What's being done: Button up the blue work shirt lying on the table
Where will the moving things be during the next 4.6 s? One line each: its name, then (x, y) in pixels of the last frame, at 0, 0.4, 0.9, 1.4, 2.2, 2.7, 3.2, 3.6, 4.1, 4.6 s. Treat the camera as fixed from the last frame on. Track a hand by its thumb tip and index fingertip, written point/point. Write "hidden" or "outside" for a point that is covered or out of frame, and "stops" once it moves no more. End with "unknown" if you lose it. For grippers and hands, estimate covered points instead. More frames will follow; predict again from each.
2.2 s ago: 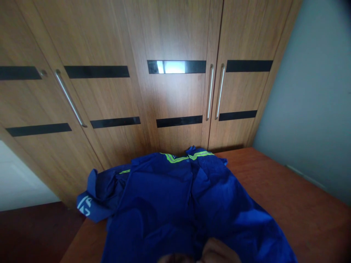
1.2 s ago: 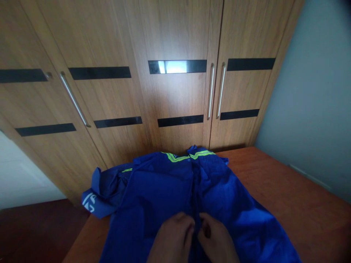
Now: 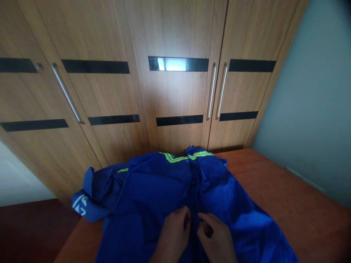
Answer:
left hand: (186, 223)/(192, 222) (186, 221)/(193, 220) (187, 220)/(194, 221) (190, 211)/(189, 217) (190, 213)/(191, 216) (188, 220)/(193, 219) (185, 198)/(189, 197) (186, 194)/(189, 193) (188, 183)/(187, 183) (187, 188)/(187, 188)
right hand: (202, 226)/(194, 218) (202, 230)/(193, 219) (197, 223)/(191, 219) (194, 216)/(190, 218) (195, 210)/(197, 215) (195, 203)/(196, 212) (198, 189)/(194, 187) (197, 190)/(192, 188) (197, 190)/(192, 187) (196, 193)/(191, 190)

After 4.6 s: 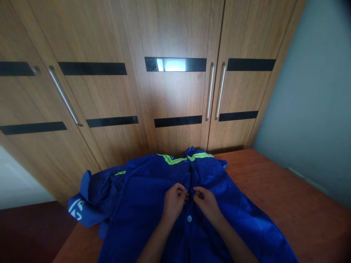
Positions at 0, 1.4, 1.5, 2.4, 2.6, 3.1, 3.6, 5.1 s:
blue work shirt with reflective stripes: (189, 211) (189, 212) (189, 212) (188, 212) (188, 212) (188, 211) (188, 211) (187, 204)
right hand: (195, 196)/(190, 193) (194, 200)/(191, 191) (194, 197)/(190, 191) (192, 195)/(189, 190) (192, 196)/(189, 191) (192, 195)/(190, 197) (194, 189)/(194, 196) (195, 179)/(195, 177)

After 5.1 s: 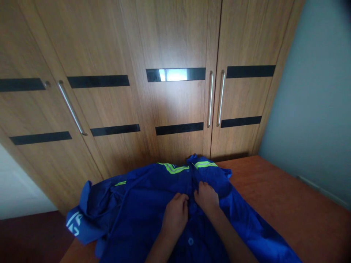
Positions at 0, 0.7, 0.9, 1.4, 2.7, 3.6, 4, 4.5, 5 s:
blue work shirt with reflective stripes: (190, 218) (191, 214) (191, 213) (192, 214) (191, 215) (192, 216) (191, 215) (195, 213) (192, 207)
left hand: (184, 202)/(191, 200) (189, 190)/(191, 190) (189, 181)/(188, 182) (189, 187)/(189, 188) (189, 185)/(188, 187) (189, 187)/(189, 187) (192, 196)/(195, 197) (189, 181)/(192, 180) (189, 172)/(191, 174)
right hand: (198, 189)/(198, 187) (200, 182)/(199, 183) (197, 184)/(198, 185) (195, 187)/(191, 185) (191, 190)/(189, 187) (193, 182)/(192, 191) (195, 182)/(193, 183) (197, 181)/(194, 179) (197, 178)/(194, 173)

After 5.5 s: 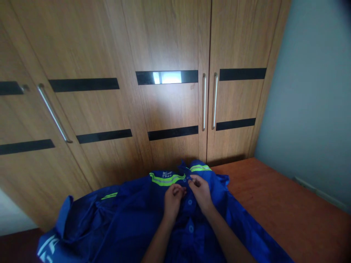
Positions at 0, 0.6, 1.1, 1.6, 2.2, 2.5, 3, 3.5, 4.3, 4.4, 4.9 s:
blue work shirt with reflective stripes: (189, 223) (191, 223) (189, 222) (188, 227) (188, 229) (188, 230) stops
left hand: (183, 188)/(182, 189) (188, 185)/(189, 184) (180, 181)/(182, 183) (179, 190)/(180, 190) (179, 190)/(181, 190) (179, 192)/(181, 191) (182, 191)/(183, 190) (180, 190)/(179, 189) (183, 192)/(183, 188) stops
right hand: (189, 181)/(187, 179) (197, 181)/(194, 180) (189, 188)/(186, 185) (185, 189)/(183, 190) (183, 191)/(182, 188) (182, 197)/(181, 189) (184, 191)/(183, 190) (184, 192)/(183, 192) (186, 189)/(187, 194) stops

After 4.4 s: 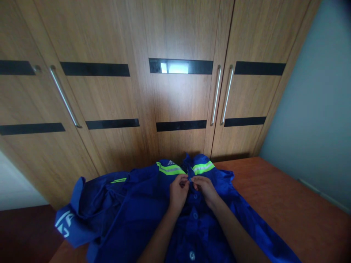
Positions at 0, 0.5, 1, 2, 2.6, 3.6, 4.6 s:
blue work shirt with reflective stripes: (193, 218) (194, 219) (193, 214) (195, 205) (192, 204) stops
left hand: (189, 182)/(189, 178) (189, 183)/(188, 179) (191, 189)/(196, 182) (188, 157)/(188, 159) (186, 164)/(187, 164) (184, 168)/(185, 167) (185, 168)/(186, 167)
right hand: (192, 179)/(193, 185) (194, 180)/(193, 184) (184, 164)/(185, 164) (204, 159)/(201, 161) (190, 164)/(187, 163) (189, 169)/(187, 166) (189, 169)/(185, 167)

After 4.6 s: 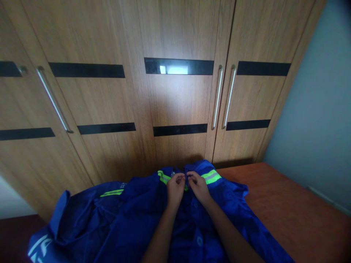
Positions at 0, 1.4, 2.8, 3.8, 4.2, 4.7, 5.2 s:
blue work shirt with reflective stripes: (193, 223) (193, 223) (198, 226) (198, 228) (199, 233) (202, 227) (197, 203)
left hand: (184, 177)/(186, 176) (190, 184)/(192, 183) (194, 175)/(189, 172) (163, 165)/(163, 157) (173, 181)/(170, 181) (172, 149)/(172, 146) (173, 135)/(169, 131)
right hand: (189, 178)/(185, 176) (192, 170)/(192, 174) (218, 205)/(214, 191) (223, 166)/(217, 164) (205, 178)/(206, 172) (216, 144)/(206, 139) (204, 121)/(205, 117)

